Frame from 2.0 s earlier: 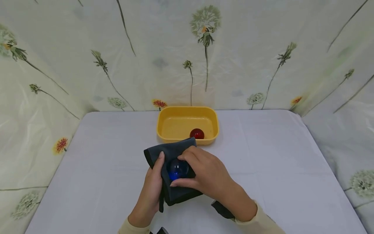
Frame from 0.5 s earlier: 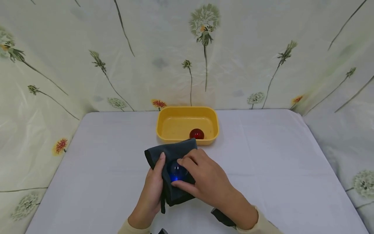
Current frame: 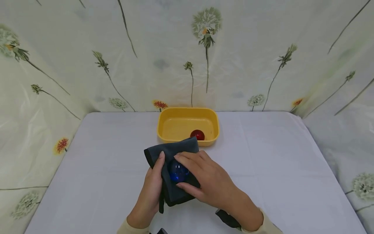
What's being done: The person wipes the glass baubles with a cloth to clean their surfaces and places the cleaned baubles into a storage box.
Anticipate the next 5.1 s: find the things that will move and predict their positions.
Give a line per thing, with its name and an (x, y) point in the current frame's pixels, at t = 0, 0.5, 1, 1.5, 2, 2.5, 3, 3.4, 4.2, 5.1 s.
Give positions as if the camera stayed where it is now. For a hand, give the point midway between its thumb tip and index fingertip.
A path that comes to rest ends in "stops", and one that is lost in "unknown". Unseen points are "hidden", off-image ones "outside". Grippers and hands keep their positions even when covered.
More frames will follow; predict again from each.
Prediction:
right hand: (184, 171) (187, 167) (184, 169) (186, 163) stops

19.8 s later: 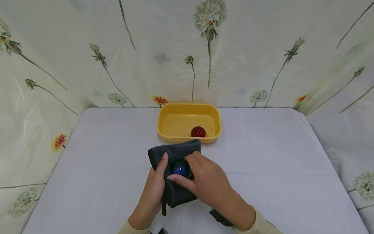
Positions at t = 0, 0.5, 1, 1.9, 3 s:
blue glass ball: (181, 171) (179, 171) (180, 176) (187, 129) (182, 132)
folded dark gray cloth: (177, 173) (175, 170) (176, 177) (174, 183) (172, 186)
left hand: (179, 152) (177, 151) (177, 154) (170, 159) (170, 162)
right hand: (185, 169) (182, 173) (183, 169) (194, 127) (188, 130)

